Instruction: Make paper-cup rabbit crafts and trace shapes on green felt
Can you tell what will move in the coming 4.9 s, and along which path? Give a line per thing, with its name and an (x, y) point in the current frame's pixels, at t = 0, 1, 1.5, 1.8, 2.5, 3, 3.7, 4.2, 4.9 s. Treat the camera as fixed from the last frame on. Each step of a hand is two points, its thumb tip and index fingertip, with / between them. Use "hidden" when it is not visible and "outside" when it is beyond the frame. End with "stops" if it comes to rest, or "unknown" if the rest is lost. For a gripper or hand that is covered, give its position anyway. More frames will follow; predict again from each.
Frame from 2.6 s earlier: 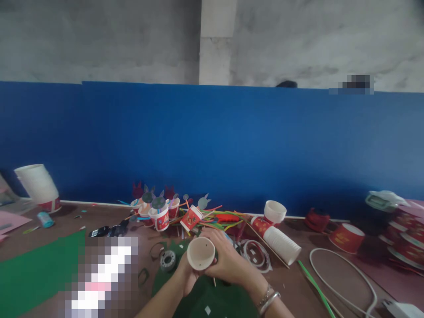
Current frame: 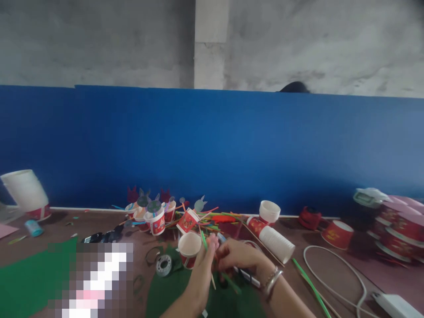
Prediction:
right hand: (216, 266)/(220, 270) (219, 226)/(216, 228) (214, 228)/(213, 230) (218, 228)/(215, 229) (237, 240)/(236, 239) unknown

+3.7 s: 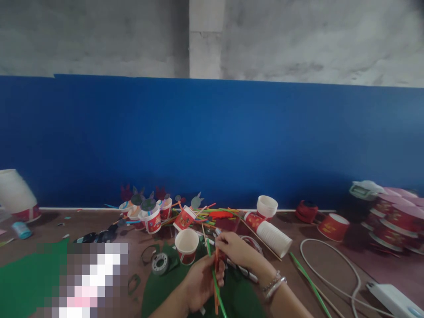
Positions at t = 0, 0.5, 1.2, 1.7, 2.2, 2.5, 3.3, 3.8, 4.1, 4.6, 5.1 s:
bunch of green and orange straws: (215, 279) (216, 277) (219, 275) (240, 266) (228, 270) (218, 280) (210, 274) (209, 275) (209, 275) stops
left hand: (218, 255)/(222, 259) (218, 255)/(223, 258) (215, 249)/(225, 256) (200, 249)/(203, 246) (220, 269)/(223, 256) (219, 250)/(223, 257) (216, 248)/(219, 257) (217, 249)/(220, 263) (215, 250)/(219, 270) (213, 248)/(217, 258) (215, 249)/(218, 260)
right hand: (218, 243)/(219, 252) (212, 243)/(216, 252) (215, 237)/(220, 248) (229, 233)/(230, 242) (220, 229)/(217, 235) (208, 241)/(210, 249) (210, 236)/(205, 232) (210, 240)/(206, 233) (210, 241)/(205, 237) (213, 239)/(204, 239) (214, 243)/(204, 240)

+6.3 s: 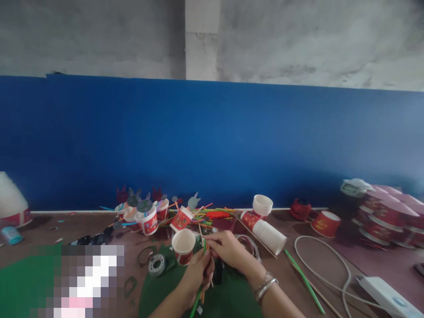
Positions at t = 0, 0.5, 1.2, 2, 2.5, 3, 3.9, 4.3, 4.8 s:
bunch of green and orange straws: (202, 276) (202, 277) (201, 277) (203, 268) (204, 263) (196, 290) (199, 275) stops
clear tape roll: (156, 264) (156, 264) (156, 264) (156, 264) (162, 257) (168, 248) (211, 249) stops
right hand: (210, 241)/(202, 247) (207, 244)/(202, 238) (205, 242)/(201, 238) (186, 250)/(180, 249) (156, 273)/(149, 268) (172, 247)/(169, 235) (212, 243)/(208, 239) (211, 247)/(206, 236) (216, 246)/(208, 236)

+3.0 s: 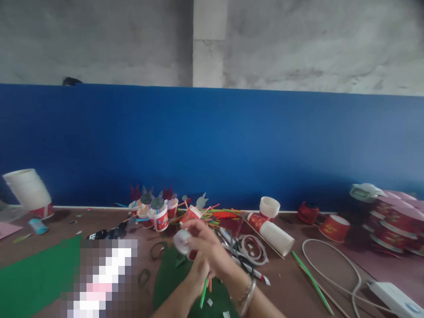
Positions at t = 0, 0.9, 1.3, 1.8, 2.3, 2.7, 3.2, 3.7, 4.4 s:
bunch of green and orange straws: (206, 284) (209, 270) stops
clear tape roll: (183, 241) (220, 246) (223, 247) (221, 246) (223, 247) stops
left hand: (212, 240)/(219, 257) (215, 242)/(216, 236) (218, 245)/(220, 242) (218, 242)/(218, 238) (220, 245)/(219, 243) (221, 248)/(221, 245) (221, 246)/(220, 248) (223, 247)/(220, 244) (223, 249)/(221, 244)
right hand: (186, 240)/(183, 229) (222, 240)/(217, 236) (220, 243)/(215, 233) (225, 243)/(217, 234) (223, 241)/(216, 234) (225, 245)/(216, 235) (226, 247)/(218, 232) (226, 244)/(218, 232) (228, 247)/(215, 237)

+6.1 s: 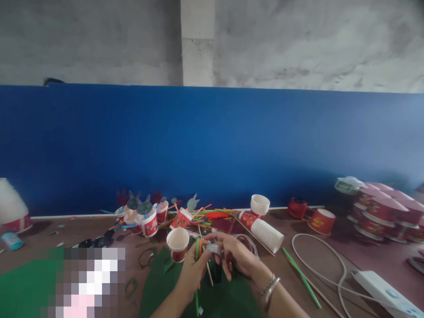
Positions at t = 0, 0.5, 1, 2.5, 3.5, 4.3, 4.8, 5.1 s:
left hand: (210, 248)/(210, 245) (213, 253)/(213, 250) (213, 252)/(211, 250) (212, 249)/(209, 247) (211, 248)/(208, 257) (211, 246)/(210, 255) (212, 246)/(210, 256) (212, 247)/(209, 258)

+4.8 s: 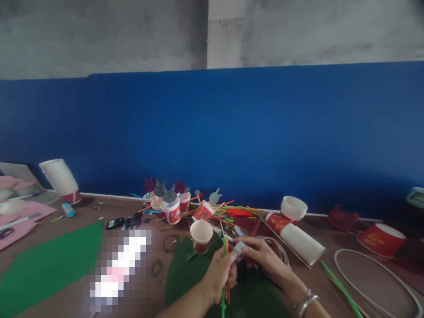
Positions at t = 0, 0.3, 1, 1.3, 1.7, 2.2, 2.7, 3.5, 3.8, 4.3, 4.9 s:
left hand: (238, 246)/(234, 255) (238, 247)/(234, 257) (238, 249)/(233, 255) (238, 250)/(233, 254) (240, 251)/(234, 256) (237, 248)/(233, 253) (239, 249)/(233, 255) (240, 250)/(234, 255) (238, 249)/(231, 254) (236, 256)/(231, 253) (239, 252)/(233, 257)

